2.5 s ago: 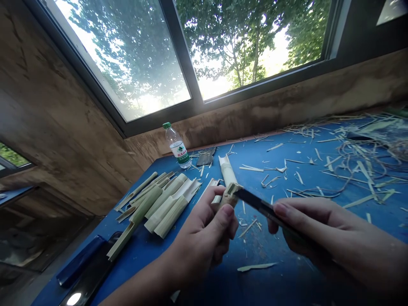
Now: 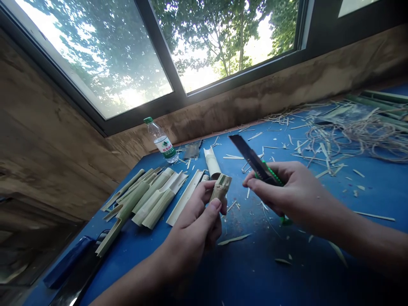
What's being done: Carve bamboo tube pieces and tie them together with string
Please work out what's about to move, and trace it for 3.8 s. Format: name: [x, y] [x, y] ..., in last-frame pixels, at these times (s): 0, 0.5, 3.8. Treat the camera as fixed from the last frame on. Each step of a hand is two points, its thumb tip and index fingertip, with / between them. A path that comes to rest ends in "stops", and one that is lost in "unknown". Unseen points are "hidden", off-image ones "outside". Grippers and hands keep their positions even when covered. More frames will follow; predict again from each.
green and black utility knife: [263, 173] [255, 181] hidden
thick carved bamboo tube piece: [218, 194] [222, 205] hidden
slender carved bamboo tube piece: [124, 189] [124, 189] [171, 181]
left hand: [224, 195]/[226, 190] [233, 209]/[230, 186] [175, 160]/[176, 164]
right hand: [242, 181]/[249, 188] [233, 194]/[239, 198] unknown

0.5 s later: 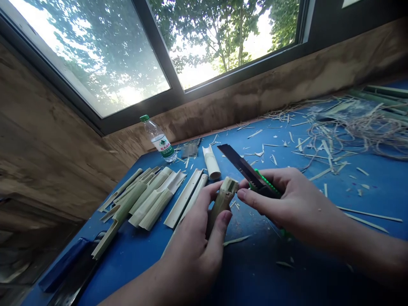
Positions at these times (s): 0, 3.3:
slender carved bamboo tube piece: [122, 189] [167, 182]
left hand: [232, 211]/[229, 186] [171, 160]/[172, 164]

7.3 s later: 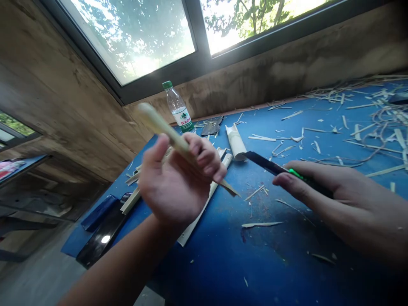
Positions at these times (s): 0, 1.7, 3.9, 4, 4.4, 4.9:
green and black utility knife: [290, 176] [315, 149] [309, 171] [299, 171] [305, 169] [307, 175]
slender carved bamboo tube piece: [184, 149] [231, 162] [230, 182] [232, 177] [223, 185] [233, 171]
left hand: [184, 123]/[194, 160] [247, 154]/[243, 158] [254, 165]/[245, 169] [255, 167]/[245, 167] [253, 163]/[246, 170] [252, 166]/[250, 166]
right hand: [278, 183]/[284, 191] [314, 159]/[303, 169] [296, 176]/[298, 187] [294, 171]/[294, 195] [303, 176]/[291, 168] [297, 183]/[290, 181]

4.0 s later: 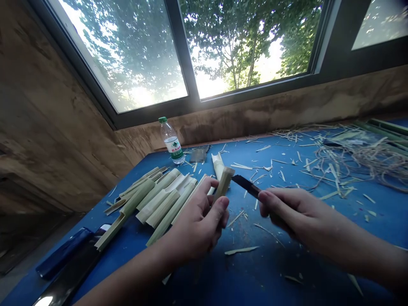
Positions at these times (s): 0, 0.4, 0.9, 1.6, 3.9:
green and black utility knife: [265, 198] [269, 196] [270, 201] [276, 187] [272, 194]
slender carved bamboo tube piece: [215, 204] [207, 212] [216, 198] [198, 213] [239, 226]
left hand: [232, 195]/[225, 195] [230, 192]/[226, 197] [230, 194]/[230, 194] [211, 177]/[208, 212] [253, 209]/[253, 208]
right hand: [260, 198]/[264, 219] [267, 202]/[260, 195] [263, 208]/[260, 206] [260, 197]/[269, 204] [251, 213]/[263, 216]

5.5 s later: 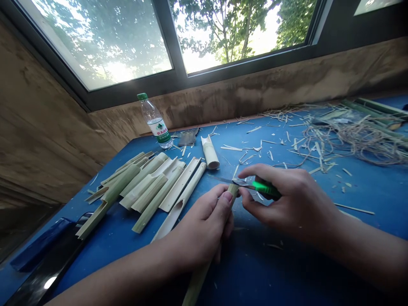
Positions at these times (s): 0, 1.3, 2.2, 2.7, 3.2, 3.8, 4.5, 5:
green and black utility knife: [258, 186] [267, 161] [253, 181] [249, 179] [249, 189] [249, 183] [256, 176] [256, 187]
slender carved bamboo tube piece: [215, 234] [199, 212] [196, 196] [197, 195] [195, 189] [191, 212] [188, 210] [196, 183]
left hand: [239, 189]/[237, 211] [217, 175]/[218, 196] [201, 163]/[214, 186] [208, 162]/[209, 193] [207, 165]/[210, 185] [209, 163]/[213, 185] [209, 164]/[215, 186] [209, 167]/[210, 182]
right hand: [244, 192]/[241, 184] [260, 169]/[254, 162] [250, 190]/[236, 179] [267, 190]/[244, 174] [237, 186]/[233, 197] [252, 189]/[241, 183] [261, 182]/[244, 165] [243, 181]/[247, 199]

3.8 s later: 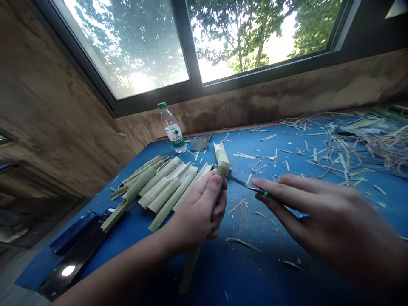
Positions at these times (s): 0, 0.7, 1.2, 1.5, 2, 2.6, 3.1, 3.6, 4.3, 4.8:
green and black utility knife: [265, 193] [272, 187] [272, 198] [268, 193] [267, 183] [274, 183] [266, 183] [286, 152] [275, 167] [271, 176]
slender carved bamboo tube piece: [207, 217] [204, 215] [212, 189] [212, 189] [190, 221] [196, 217] [191, 222] [195, 220] [217, 204] [227, 213]
left hand: [224, 171]/[228, 192] [225, 172]/[229, 193] [225, 175]/[224, 189] [225, 176]/[224, 190] [212, 165]/[221, 189] [216, 168]/[221, 190] [214, 168]/[220, 192] [214, 168]/[225, 190] [234, 197]/[228, 217] [234, 217]/[234, 225]
right hand: [268, 200]/[256, 193] [278, 193]/[259, 175] [258, 191]/[262, 209] [261, 190]/[253, 205] [272, 193]/[256, 172] [263, 190]/[257, 178] [277, 197]/[259, 176] [285, 155]/[283, 163] [272, 172]/[275, 177] [255, 191]/[263, 189]

